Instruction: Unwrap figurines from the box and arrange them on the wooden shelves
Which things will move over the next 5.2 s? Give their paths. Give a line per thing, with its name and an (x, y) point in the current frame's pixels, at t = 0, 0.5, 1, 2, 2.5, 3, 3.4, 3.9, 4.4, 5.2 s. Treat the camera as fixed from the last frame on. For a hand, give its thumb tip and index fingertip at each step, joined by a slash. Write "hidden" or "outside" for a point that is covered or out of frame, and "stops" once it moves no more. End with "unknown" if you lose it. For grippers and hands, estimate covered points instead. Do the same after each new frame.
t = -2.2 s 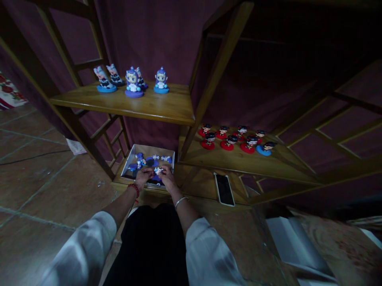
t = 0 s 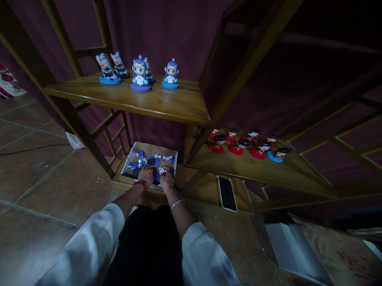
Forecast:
left hand: (154, 178)/(156, 174) (154, 176)/(155, 173) (153, 173)/(156, 171) (150, 170)/(154, 166) (155, 169)/(155, 169) (154, 167)/(154, 168) (154, 168)/(156, 165) (155, 168)/(156, 168) (157, 167)/(158, 170) (157, 176)/(161, 171)

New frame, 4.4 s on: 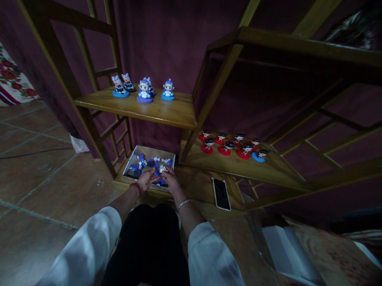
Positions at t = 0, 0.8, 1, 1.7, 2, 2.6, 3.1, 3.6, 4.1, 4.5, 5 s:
left hand: (156, 168)/(157, 171) (157, 176)/(160, 171) (157, 177)/(160, 171) (156, 179)/(160, 171) (157, 177)/(159, 171) (157, 177)/(158, 170) (158, 173)/(157, 171) (157, 168)/(157, 173) (156, 168)/(156, 174) (155, 169)/(155, 173) (153, 173)/(155, 172)

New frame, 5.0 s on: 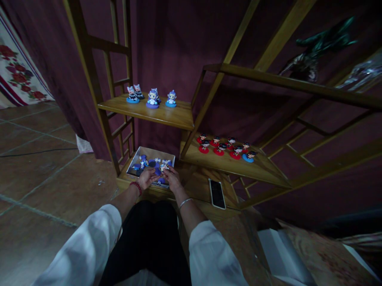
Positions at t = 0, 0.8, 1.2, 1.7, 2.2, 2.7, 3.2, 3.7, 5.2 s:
right hand: (163, 169)/(166, 166) (162, 170)/(163, 166) (162, 171)/(163, 166) (162, 170)/(163, 166) (162, 170)/(164, 166) (163, 170)/(164, 165) (162, 169)/(163, 165) (161, 169)/(162, 164) (159, 170)/(158, 164)

